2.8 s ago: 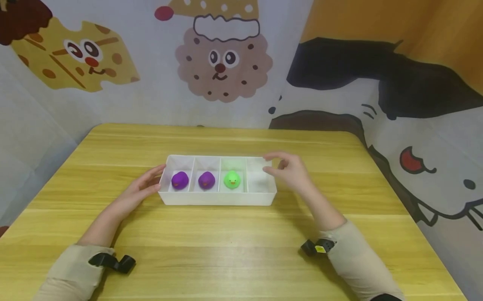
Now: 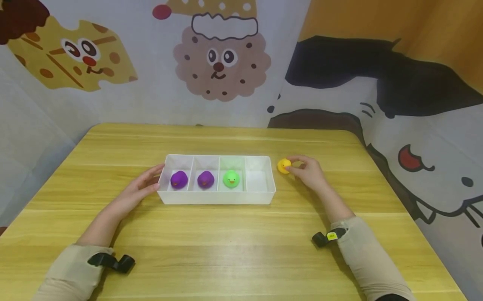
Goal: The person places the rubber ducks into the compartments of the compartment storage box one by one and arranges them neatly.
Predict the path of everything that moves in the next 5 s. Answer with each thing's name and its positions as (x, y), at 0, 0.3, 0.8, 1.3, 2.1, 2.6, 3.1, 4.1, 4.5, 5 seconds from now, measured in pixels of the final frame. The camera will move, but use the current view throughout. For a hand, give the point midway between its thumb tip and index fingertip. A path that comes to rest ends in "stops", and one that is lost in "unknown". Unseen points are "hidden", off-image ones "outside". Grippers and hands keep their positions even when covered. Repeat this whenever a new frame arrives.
yellow rubber duck: (284, 166) (284, 164) (282, 161) (277, 160) (263, 166) (257, 172) (255, 177) stops
right hand: (288, 163) (288, 162) (286, 160) (282, 160) (267, 167) (262, 173) (259, 176) stops

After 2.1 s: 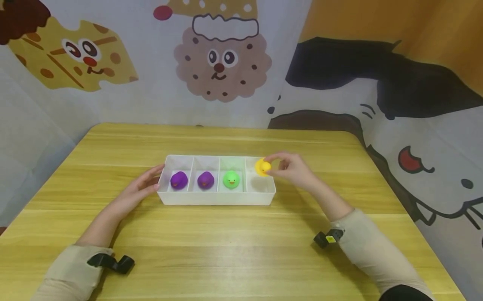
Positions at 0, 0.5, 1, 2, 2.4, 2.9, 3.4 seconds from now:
yellow rubber duck: (263, 167) (257, 173) (255, 178) stops
right hand: (267, 168) (262, 174) (259, 177) (258, 180) (259, 180) (258, 179) (265, 174)

